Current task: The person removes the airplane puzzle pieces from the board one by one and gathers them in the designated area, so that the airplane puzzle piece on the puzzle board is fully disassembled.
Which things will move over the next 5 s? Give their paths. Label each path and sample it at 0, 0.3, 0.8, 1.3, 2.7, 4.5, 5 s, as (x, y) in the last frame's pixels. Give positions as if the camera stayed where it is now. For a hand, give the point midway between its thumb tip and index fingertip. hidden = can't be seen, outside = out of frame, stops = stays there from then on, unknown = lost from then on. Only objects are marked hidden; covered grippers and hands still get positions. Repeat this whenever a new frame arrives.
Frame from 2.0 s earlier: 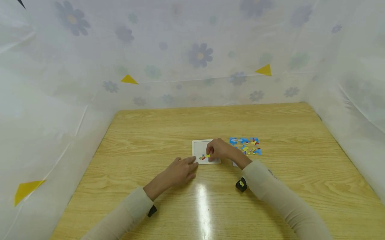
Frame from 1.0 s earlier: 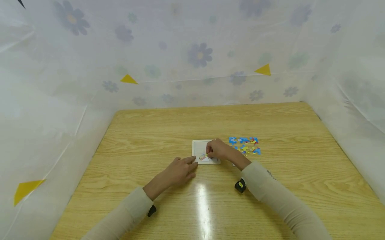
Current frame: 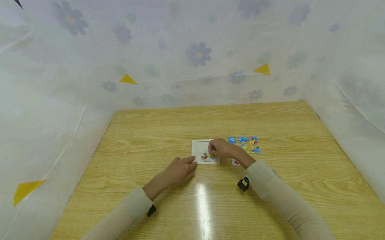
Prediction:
white puzzle piece with red and yellow pattern: (207, 157) (210, 157) (215, 156) (221, 156) (239, 156) (248, 161) (248, 161)
right hand: (212, 154) (215, 153) (221, 152) (226, 152) (244, 151) (253, 157) (253, 156)

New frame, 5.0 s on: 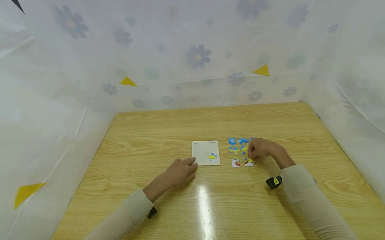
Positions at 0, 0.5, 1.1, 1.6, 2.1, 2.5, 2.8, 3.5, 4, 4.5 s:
right hand: (253, 157) (247, 154) (232, 150) (224, 150) (218, 152) (216, 155) (214, 157) (214, 159) (214, 158) (214, 153)

